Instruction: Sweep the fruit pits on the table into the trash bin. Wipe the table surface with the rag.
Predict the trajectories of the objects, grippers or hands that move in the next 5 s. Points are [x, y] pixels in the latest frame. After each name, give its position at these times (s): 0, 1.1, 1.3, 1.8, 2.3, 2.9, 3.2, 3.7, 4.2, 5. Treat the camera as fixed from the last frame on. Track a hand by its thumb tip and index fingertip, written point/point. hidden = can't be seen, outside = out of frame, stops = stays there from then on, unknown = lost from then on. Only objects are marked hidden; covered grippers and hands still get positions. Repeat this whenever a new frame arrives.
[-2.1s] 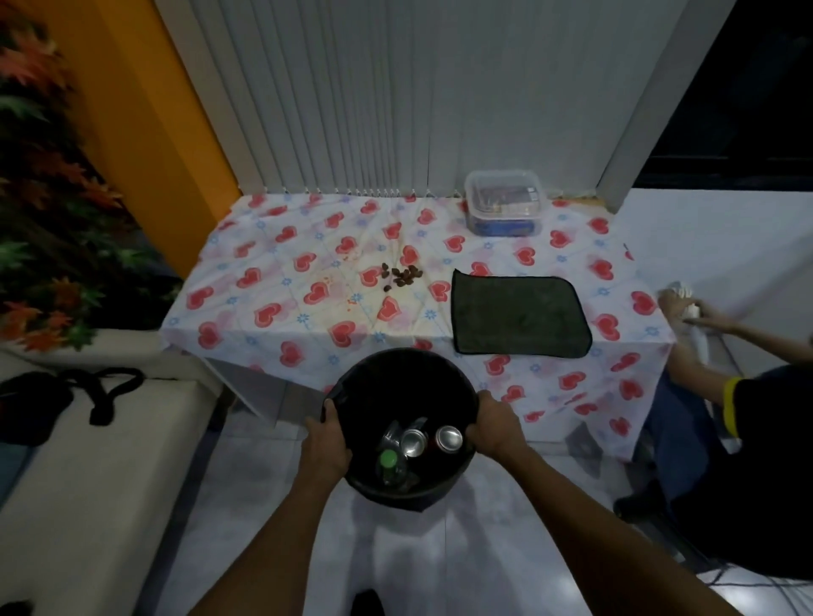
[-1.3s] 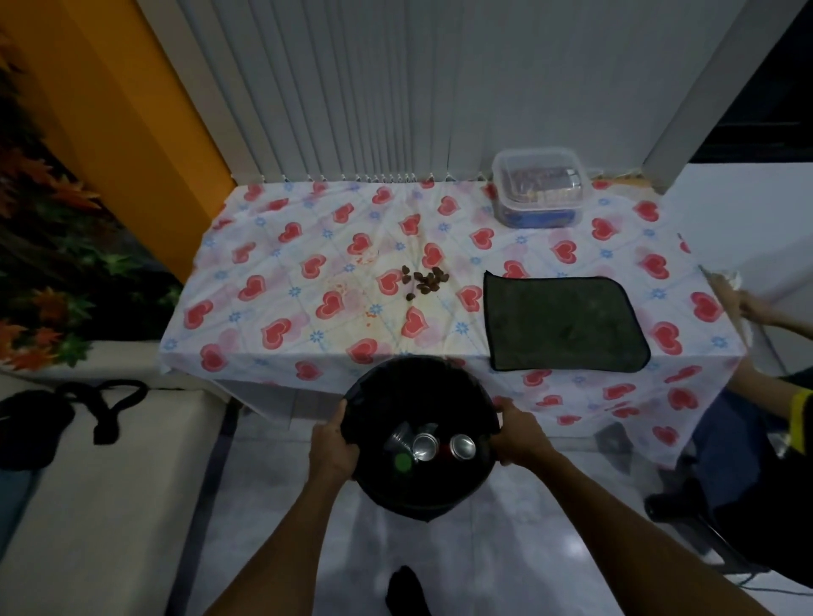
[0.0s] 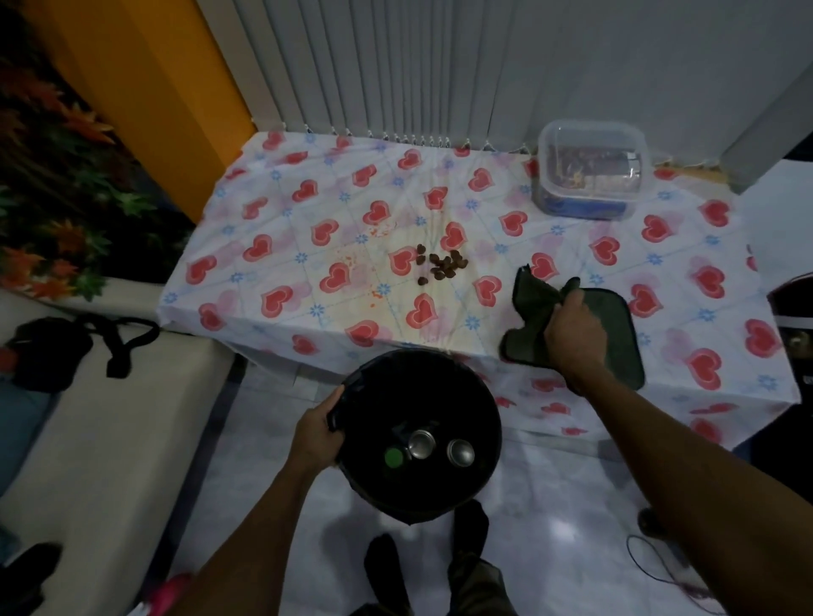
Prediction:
black trash bin: [418, 434] [410, 436] [407, 435] [409, 433] [408, 429] [407, 436] [403, 441] [407, 457] [412, 458] [405, 444]
green rag: [569, 330] [460, 247] [451, 252] [440, 291] [435, 379] [413, 395] [442, 412] [470, 468] [460, 482] [443, 477]
pile of brown fruit pits: [442, 264] [426, 266] [422, 276] [420, 324] hidden hidden hidden hidden hidden hidden
left hand: [343, 428]/[337, 386] [327, 423]/[332, 378] [328, 421]/[334, 377] [332, 423]/[337, 377] [340, 420]/[343, 375] [339, 431]/[344, 384] [334, 438]/[344, 392] [355, 452]/[357, 416] [371, 464]/[366, 436] [384, 437]/[369, 423]
right hand: [558, 306]/[572, 299] [433, 246]/[424, 235] [428, 254]/[415, 250] [420, 301]/[408, 298] [405, 394]/[387, 390] [431, 368]/[415, 360] [460, 373]/[448, 375] [472, 428]/[480, 443] [460, 446]/[463, 447] [443, 440]/[448, 435]

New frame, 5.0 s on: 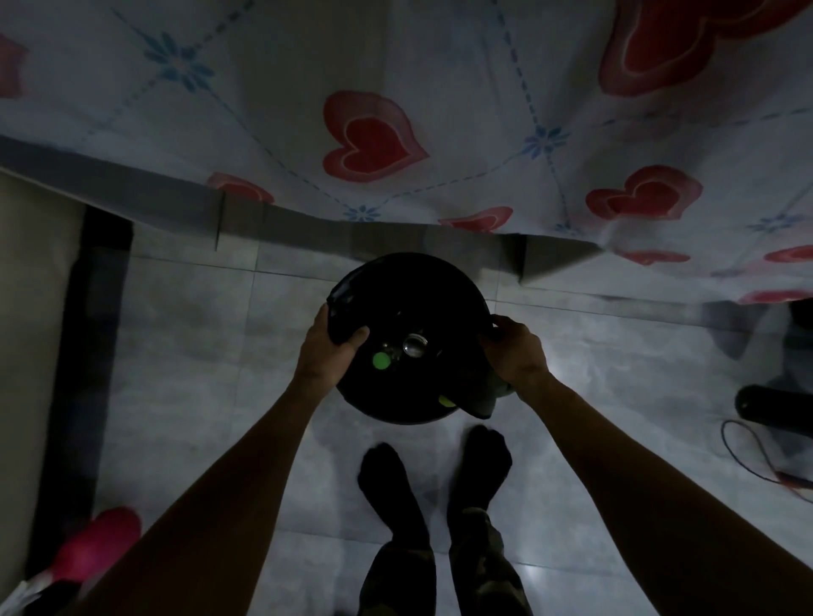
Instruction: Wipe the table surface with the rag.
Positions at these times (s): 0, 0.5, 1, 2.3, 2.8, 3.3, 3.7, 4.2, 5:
black trash bin: [410, 338] [398, 349] stops
green rag: [480, 385] [532, 403] hidden hidden hidden hidden outside outside hidden
left hand: [369, 329]/[340, 303] [376, 287]/[311, 240] unknown
right hand: [483, 327]/[488, 316] [497, 317]/[507, 297] unknown

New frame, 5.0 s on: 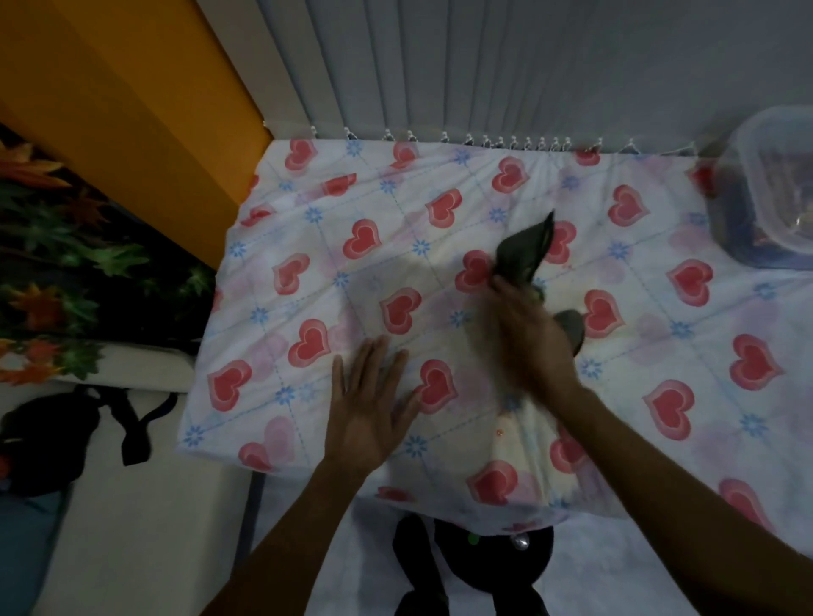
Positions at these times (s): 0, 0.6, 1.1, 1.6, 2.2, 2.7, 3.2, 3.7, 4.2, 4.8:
green rag: [531, 273] [524, 235] [497, 383] [601, 308] [619, 219] [569, 260] [749, 297] [542, 299] [791, 363] [670, 221]
left hand: [415, 393]/[397, 350] [418, 388]/[406, 356] [418, 393]/[405, 354] [436, 370]/[418, 336] [490, 359]/[472, 314] [490, 363]/[476, 311] [485, 382]/[463, 325] [537, 434]/[495, 343] [538, 435]/[497, 342] [532, 377]/[495, 295]
right hand: [502, 318]/[494, 292] [538, 268]/[538, 238] [524, 411]/[500, 389] [559, 361]/[546, 328] [621, 269]/[624, 230] [542, 310]/[533, 274] [718, 362]/[724, 321] [529, 347]/[519, 309] [783, 429]/outside [720, 198]/[722, 162]

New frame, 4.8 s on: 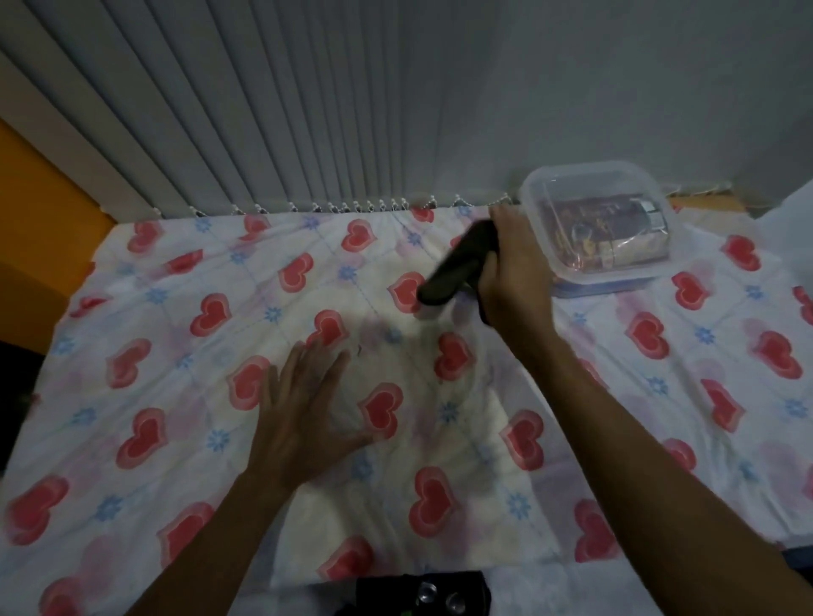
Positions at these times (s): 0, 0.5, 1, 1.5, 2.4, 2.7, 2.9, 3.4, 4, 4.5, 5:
green rag: [464, 267] [426, 234] [433, 374] [458, 531] [393, 282] [392, 356] [387, 402] [361, 543] [313, 317] [294, 337] [247, 483]
left hand: [380, 433]/[342, 354] [375, 432]/[335, 357] [377, 434]/[337, 359] [380, 436]/[338, 357] [386, 380]/[339, 318] [379, 410]/[330, 339] [371, 445]/[326, 374] [328, 557]/[301, 463] [263, 430]/[232, 366] [248, 421]/[224, 374] [204, 490]/[200, 431]
right hand: [493, 244]/[489, 214] [437, 256]/[437, 243] [459, 396]/[444, 369] [502, 510]/[462, 491] [391, 274]/[389, 256] [391, 351]/[384, 331] [388, 399]/[380, 374] [352, 549]/[347, 515] [330, 290]/[323, 276] [301, 353]/[302, 331] [233, 516]/[235, 491]

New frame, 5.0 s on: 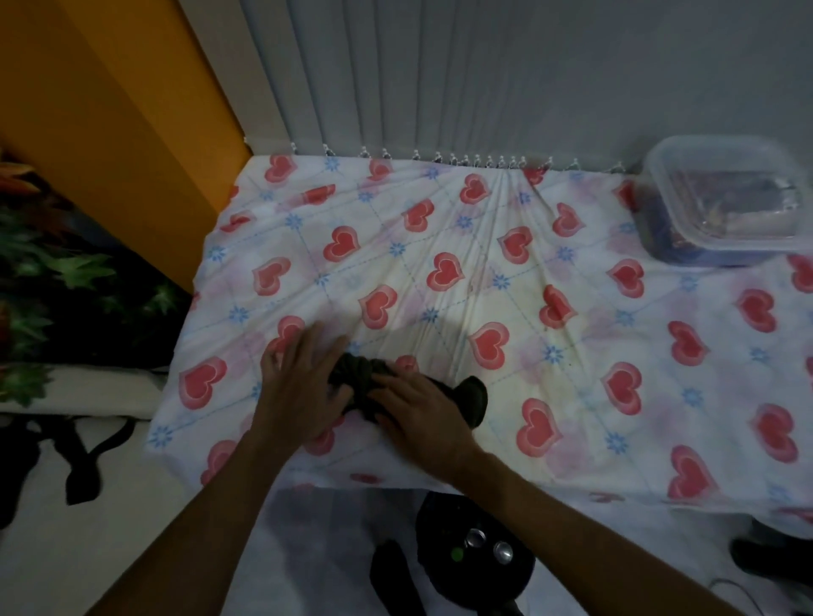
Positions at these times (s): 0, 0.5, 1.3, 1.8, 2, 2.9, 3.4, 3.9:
green rag: [387, 385] [363, 454] [479, 271] outside outside outside outside outside
left hand: [345, 388]/[341, 338] [310, 429]/[327, 381] [495, 211]/[477, 206] outside unknown
right hand: [377, 409]/[375, 391] [356, 478]/[346, 459] [468, 282]/[480, 188] outside unknown

